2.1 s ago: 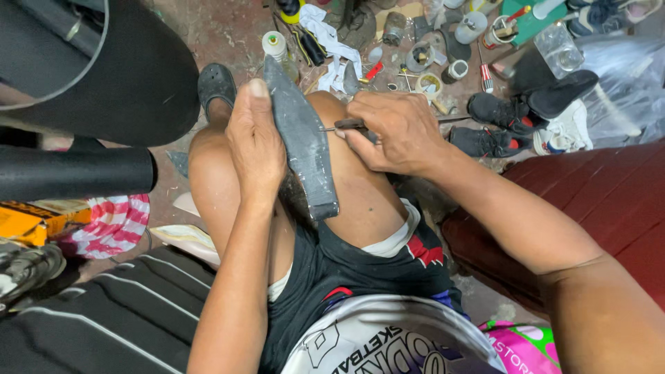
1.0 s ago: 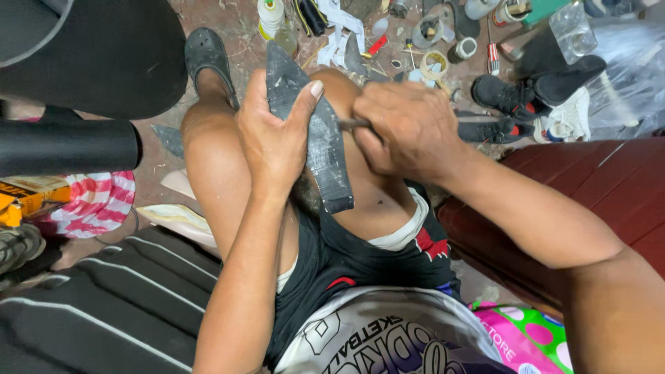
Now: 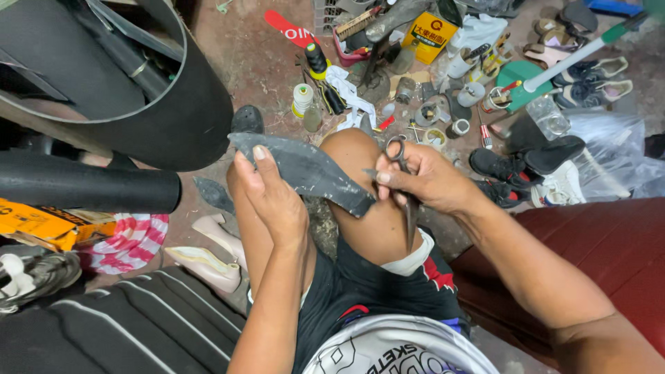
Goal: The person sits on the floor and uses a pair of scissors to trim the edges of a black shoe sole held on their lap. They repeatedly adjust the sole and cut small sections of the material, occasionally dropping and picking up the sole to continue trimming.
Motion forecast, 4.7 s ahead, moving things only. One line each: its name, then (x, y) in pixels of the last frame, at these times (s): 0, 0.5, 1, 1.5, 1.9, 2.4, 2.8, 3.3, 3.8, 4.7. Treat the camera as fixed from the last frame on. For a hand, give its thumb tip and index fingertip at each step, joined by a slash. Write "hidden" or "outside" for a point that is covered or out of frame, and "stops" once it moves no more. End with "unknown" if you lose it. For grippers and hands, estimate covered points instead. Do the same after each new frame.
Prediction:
black pointed shoe sole: (306, 169) (306, 166) (369, 186) (346, 164) (341, 168) (337, 165) (332, 159) (321, 155) (312, 139) (314, 140)
dark metal scissors: (406, 187) (400, 172) (424, 156) (410, 151) (374, 146) (383, 181) (373, 164) (374, 198) (380, 165) (375, 188)
left hand: (258, 151)/(262, 141) (257, 179)/(255, 172) (322, 175)/(330, 153) (343, 132)/(329, 144) (333, 132)/(318, 149) (325, 128)/(310, 146) (316, 125)/(302, 148) (305, 120)/(298, 142) (310, 120)/(303, 114) (322, 130)/(306, 111)
right hand: (380, 175)/(382, 174) (382, 159)/(382, 153) (402, 168)/(406, 162) (387, 155)/(402, 144) (363, 155)/(375, 145) (368, 182)/(382, 174) (359, 171)/(372, 164) (363, 202)/(376, 194) (363, 170)/(374, 162) (365, 194)/(376, 184)

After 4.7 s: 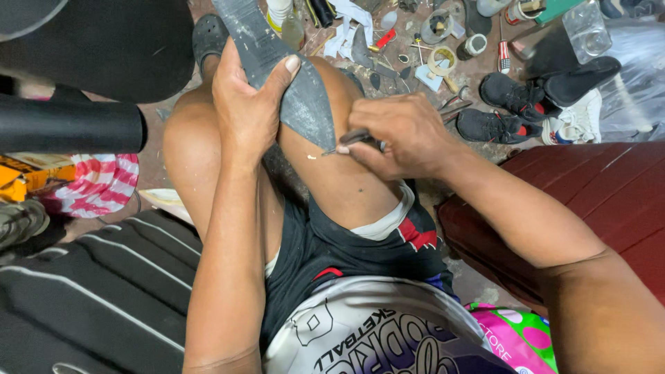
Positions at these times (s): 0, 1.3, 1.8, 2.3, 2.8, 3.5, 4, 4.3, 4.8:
black pointed shoe sole: (287, 75) (296, 86) (295, 85) (313, 90) (311, 113) (317, 121) (325, 120) (325, 115) (325, 123)
dark metal scissors: (362, 138) (330, 115) (344, 145) (319, 139) (344, 109) (343, 147) (330, 129) (337, 135) (348, 108)
left hand: (296, 61)/(275, 34) (311, 77)/(289, 51) (310, 78)/(287, 51) (293, 61)/(300, 65) (295, 79)/(299, 69) (299, 70)/(294, 97) (314, 67)/(308, 88) (310, 68)/(299, 93) (310, 73)/(296, 92)
right hand: (349, 145)/(363, 133) (330, 121)/(336, 103) (341, 149)/(344, 132) (322, 142)/(326, 129) (331, 125)/(346, 108) (341, 151)/(345, 133) (332, 136)/(334, 118) (344, 148)/(338, 128) (339, 123)/(347, 107)

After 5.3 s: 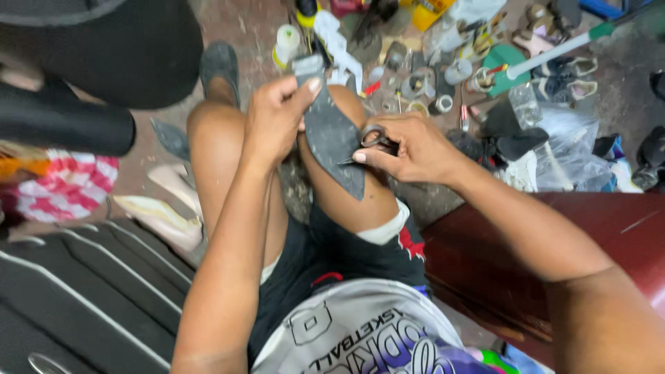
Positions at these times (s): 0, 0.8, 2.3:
black pointed shoe sole: (328, 127) (326, 120) (329, 111)
dark metal scissors: (378, 140) (411, 127) (356, 133)
left hand: (318, 86)/(313, 108) (259, 124)/(268, 109) (317, 100)/(301, 125)
right hand: (362, 162)/(369, 152) (384, 139)/(383, 139) (355, 144)/(360, 129)

